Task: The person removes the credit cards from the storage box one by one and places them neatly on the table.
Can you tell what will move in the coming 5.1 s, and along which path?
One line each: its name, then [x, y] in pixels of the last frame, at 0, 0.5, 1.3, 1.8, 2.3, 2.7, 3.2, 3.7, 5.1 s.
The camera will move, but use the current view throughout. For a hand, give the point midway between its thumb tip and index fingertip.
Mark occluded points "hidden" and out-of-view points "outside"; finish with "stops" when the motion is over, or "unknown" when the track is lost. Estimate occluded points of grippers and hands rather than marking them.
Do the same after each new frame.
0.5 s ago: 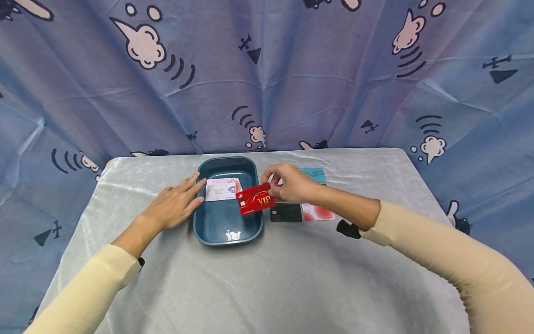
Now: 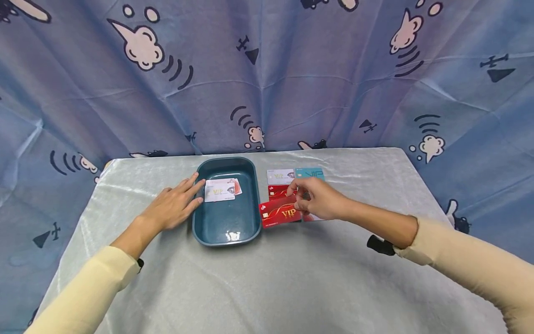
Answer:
red VIP card: [280, 212] [291, 226] [288, 232] stops
right hand: [299, 203] [312, 217] [309, 227] [309, 227] [307, 223] [285, 187] [253, 169] [239, 173] [233, 175]

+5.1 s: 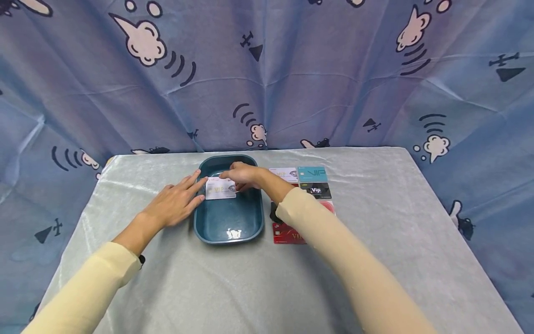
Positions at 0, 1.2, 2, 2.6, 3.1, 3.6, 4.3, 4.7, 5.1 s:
white VIP card with gold lettering: [220, 188] [220, 188] [219, 187] [223, 191] [242, 191] [273, 196] [316, 210] [328, 224] [329, 231]
right hand: [235, 173] [235, 174] [237, 179] [242, 184] [258, 180] [290, 185] [334, 200] [345, 215] [346, 223]

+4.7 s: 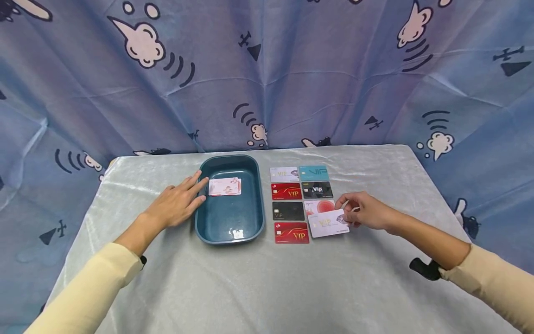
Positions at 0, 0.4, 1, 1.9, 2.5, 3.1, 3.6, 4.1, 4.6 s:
white VIP card with gold lettering: [328, 224] [329, 231] [327, 231] [321, 232] stops
right hand: [347, 214] [347, 222] [347, 224] [332, 193] [291, 156] [257, 153] [246, 164] [242, 168] [241, 169]

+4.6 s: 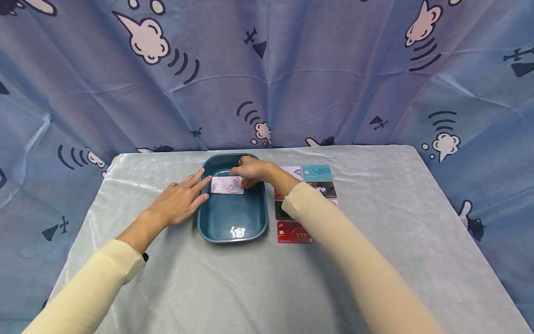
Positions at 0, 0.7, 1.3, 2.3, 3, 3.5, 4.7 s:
pale pink illustrated card: [226, 185] [225, 184] [225, 184] [224, 183] [224, 183] [230, 185] [293, 223]
right hand: [244, 168] [243, 168] [244, 165] [243, 172] [242, 174] [248, 173] [311, 211]

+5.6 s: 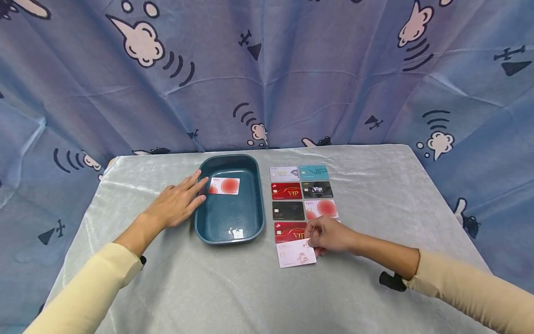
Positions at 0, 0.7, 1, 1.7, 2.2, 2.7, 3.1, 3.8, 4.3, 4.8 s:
right hand: [316, 242] [315, 247] [314, 246] [309, 207] [278, 174] [254, 167] [252, 167] [245, 169] [242, 170] [241, 172]

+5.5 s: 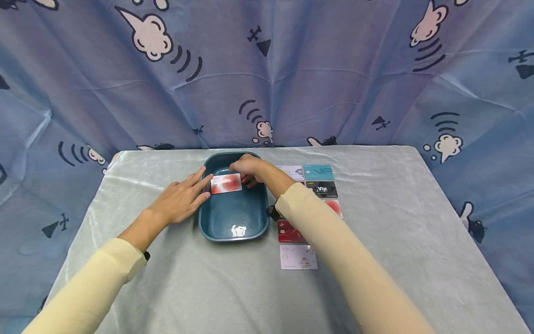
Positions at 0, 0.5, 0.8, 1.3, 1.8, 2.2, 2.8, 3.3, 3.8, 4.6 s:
white card with red circles: [226, 184] [226, 183] [225, 183] [226, 184] [237, 186] [249, 184] [278, 192] [306, 214] [327, 236] [340, 254]
right hand: [242, 170] [241, 173] [243, 176] [243, 174] [253, 173] [266, 170] [297, 179] [325, 201] [345, 224] [357, 245]

